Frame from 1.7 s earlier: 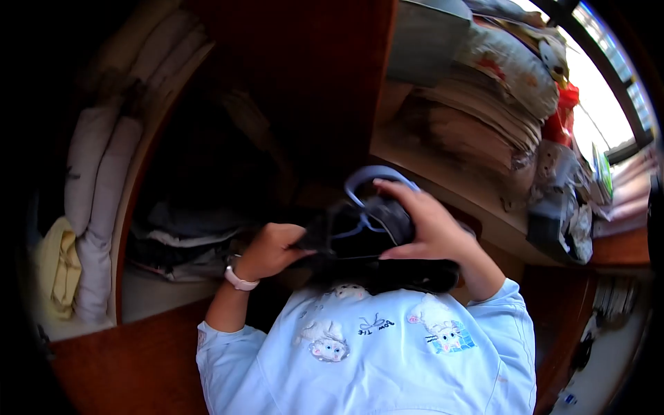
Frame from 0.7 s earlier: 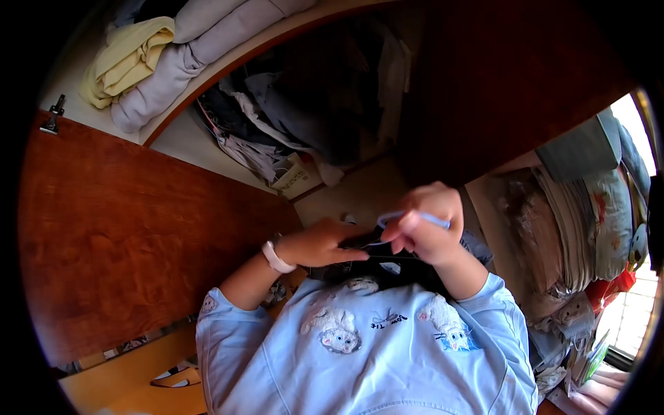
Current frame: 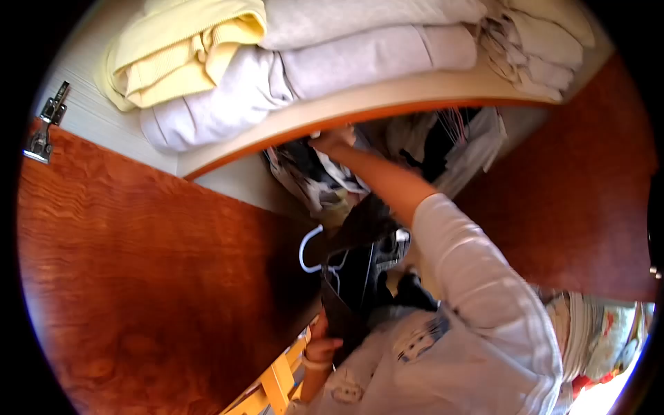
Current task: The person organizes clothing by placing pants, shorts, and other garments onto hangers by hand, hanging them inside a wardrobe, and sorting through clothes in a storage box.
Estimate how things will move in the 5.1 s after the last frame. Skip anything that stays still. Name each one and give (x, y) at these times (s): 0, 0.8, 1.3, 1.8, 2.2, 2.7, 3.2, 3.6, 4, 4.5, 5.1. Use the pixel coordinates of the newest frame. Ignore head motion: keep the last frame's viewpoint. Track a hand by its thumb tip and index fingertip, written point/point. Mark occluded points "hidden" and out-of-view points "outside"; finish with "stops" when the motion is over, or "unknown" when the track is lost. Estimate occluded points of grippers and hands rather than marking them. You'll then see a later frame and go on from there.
black denim jeans: (355, 285) (400, 155) (334, 138) (329, 155) (352, 146) hidden hidden hidden hidden hidden hidden
light blue wire hanger: (327, 269) (356, 113) hidden hidden hidden hidden hidden hidden hidden hidden hidden
light blue-gray jeans: hidden hidden (461, 165) (410, 147) (417, 166) hidden hidden hidden hidden hidden hidden
white trousers: (340, 171) (438, 150) (441, 143) (397, 175) (390, 182) hidden hidden hidden hidden hidden hidden
left hand: (336, 348)/(333, 301) (352, 143)/(356, 138) (285, 116)/(276, 117) (303, 120)/(303, 118) (404, 212)/(399, 194) (452, 213)/(448, 217) (426, 371)/(423, 372) outside/(487, 414) outside outside outside
right hand: (311, 145)/(336, 117) (455, 111)/(461, 93) (452, 111)/(457, 93) (338, 123)/(341, 107) (406, 222)/(416, 205) outside outside outside outside outside outside

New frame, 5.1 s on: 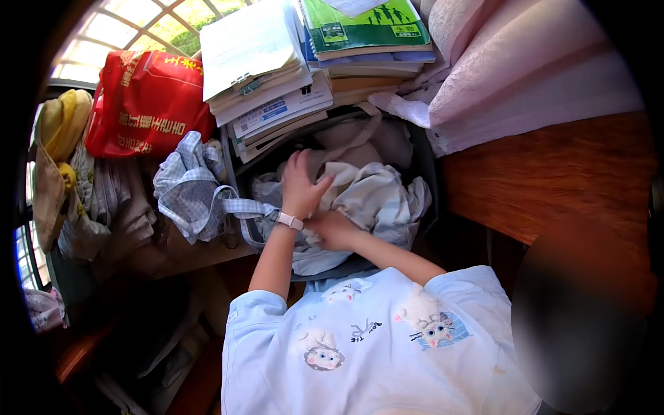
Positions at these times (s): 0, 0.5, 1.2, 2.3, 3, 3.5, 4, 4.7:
dark gray denim jeans: hidden hidden hidden (378, 146) (437, 144) hidden (294, 264) outside
pale plaid garment: (371, 202) (352, 210) (347, 220) (369, 224) (301, 220) hidden hidden (268, 381)
dark blue denim garment: hidden hidden hidden hidden hidden hidden (372, 209) (304, 391)
left hand: (329, 175)/(309, 150) (325, 205)/(315, 197) (342, 184)/(352, 169) (362, 200)/(361, 199) (345, 276)/(350, 250) (278, 248)/(296, 205) (277, 296)/(273, 267) outside
right hand: (320, 239)/(305, 222) (368, 171)/(380, 145) (380, 169)/(388, 159) (379, 153)/(388, 153) (434, 189)/(437, 178) unknown

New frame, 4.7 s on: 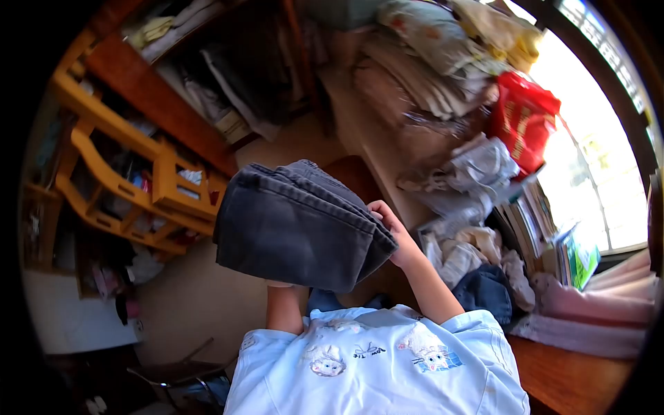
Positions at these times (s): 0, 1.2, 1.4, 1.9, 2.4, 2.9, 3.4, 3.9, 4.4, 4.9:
dark gray denim jeans: (303, 226) (179, 96) (165, 73) (178, 52) (214, 43) (225, 30) (215, 37) (207, 45) (200, 51) (192, 52)
light blue wire hanger: hidden hidden hidden hidden hidden hidden hidden hidden (244, 38) (225, 43)
left hand: (273, 253)/(290, 224) (146, 86)/(145, 83) (161, 66)/(159, 65) (161, 46)/(162, 43) (194, 63)/(195, 62) (206, 40)/(207, 38) (200, 46)/(201, 43) (190, 56)/(191, 54) (183, 61)/(184, 58) (179, 54)/(181, 51)
right hand: (365, 238)/(364, 211) (244, 90)/(240, 85) (211, 62)/(208, 52) (201, 44)/(207, 49) (222, 24)/(225, 23) (257, 30)/(262, 31) (261, 22)/(263, 19) (259, 22)/(261, 20) (250, 33)/(251, 35) (231, 33)/(233, 35)

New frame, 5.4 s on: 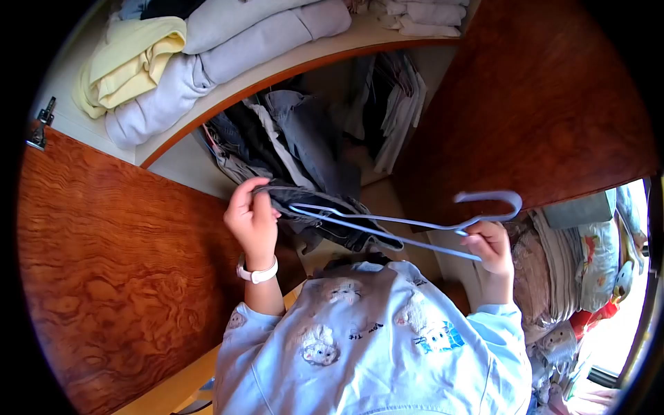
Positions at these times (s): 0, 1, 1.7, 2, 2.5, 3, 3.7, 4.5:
dark gray denim jeans: (327, 218) (370, 219) (352, 219) (323, 215) (301, 223) (340, 211) (358, 223) (341, 223)
light blue wire hanger: (425, 230) (458, 196) (413, 132) (401, 121) (345, 90) (320, 173) (368, 205) (358, 198)
left hand: (261, 190)/(266, 179) (340, 194)/(345, 183) (339, 160)/(321, 173) (307, 158)/(296, 174) (263, 166)/(254, 189) (238, 195)/(233, 205) (299, 203)/(285, 207) (249, 203)/(244, 202)
right hand: (469, 240)/(468, 241) (494, 169)/(460, 182) (391, 233)/(394, 200) (369, 219)/(373, 205) (355, 233)/(355, 218) (437, 157)/(438, 165) (417, 202)/(424, 204) (378, 203)/(384, 208)

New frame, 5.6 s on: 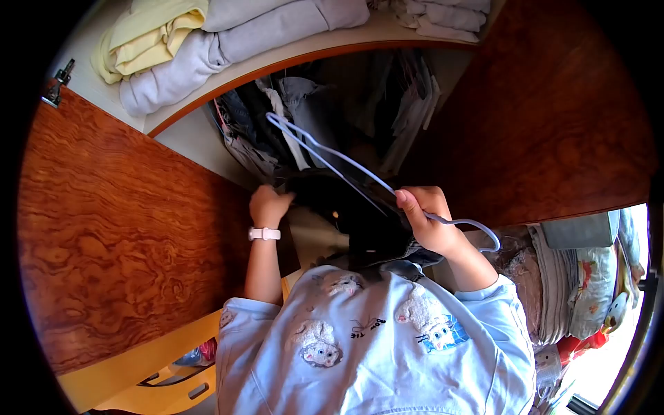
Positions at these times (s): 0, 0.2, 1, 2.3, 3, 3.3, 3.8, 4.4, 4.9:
dark gray denim jeans: (353, 216) (352, 217) (376, 208) (323, 218) (324, 234) (325, 231) (321, 216) (336, 215) (331, 211)
light blue wire hanger: (368, 185) (374, 186) (416, 199) (302, 206) (328, 225) (322, 208) (359, 165) (375, 173) (441, 158)
left hand: (289, 195)/(278, 196) (297, 202)/(292, 197) (353, 181)/(340, 184) (249, 238)/(248, 222) (292, 253)/(288, 238) (274, 250)/(266, 243) (243, 245)/(240, 239) (252, 220)/(243, 209) (265, 229)/(271, 213)
right hand: (397, 194)/(401, 208) (403, 194)/(410, 209) (395, 193)/(406, 204) (384, 188)/(380, 169) (343, 207)/(328, 202) (336, 208)/(347, 201) (373, 158)/(389, 159) (381, 173)/(402, 176) (452, 133)/(446, 145)

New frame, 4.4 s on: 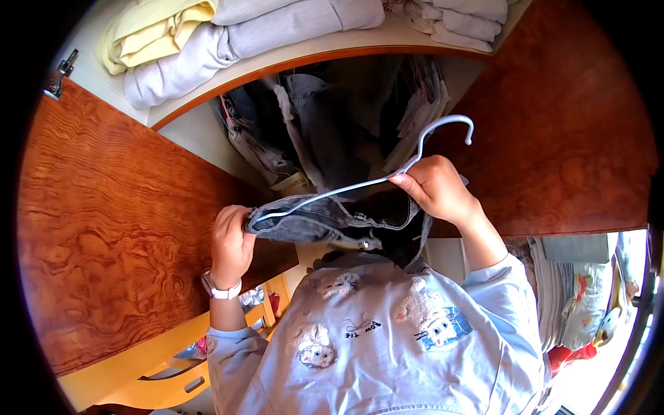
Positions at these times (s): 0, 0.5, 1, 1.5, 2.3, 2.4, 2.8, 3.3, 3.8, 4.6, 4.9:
dark gray denim jeans: (342, 223) (337, 217) (344, 246) (355, 252) (365, 250) (366, 247) (358, 254) (362, 253) (371, 251) (370, 256) (379, 248)
light blue wire hanger: (384, 184) (447, 168) (464, 229) (424, 226) (440, 191) (426, 173) (449, 195) (459, 212) (459, 227) (450, 230) (448, 208)
left hand: (257, 223)/(249, 211) (270, 233)/(276, 216) (371, 293)/(367, 277) (361, 300)/(368, 295) (368, 289)/(375, 285) (367, 287)/(374, 283) (375, 296)/(383, 291) (374, 295)/(382, 291) (380, 292)/(382, 289) (380, 307)/(383, 302) (379, 275)/(378, 274)
right hand: (391, 184)/(410, 187) (460, 144)/(453, 155) (427, 205)/(440, 204) (400, 279)/(407, 270) (433, 195)/(436, 191) (427, 213)/(430, 209) (402, 250)/(404, 250) (416, 265)/(422, 265) (438, 257)/(442, 254) (422, 269)/(424, 268) (410, 241)/(410, 242)

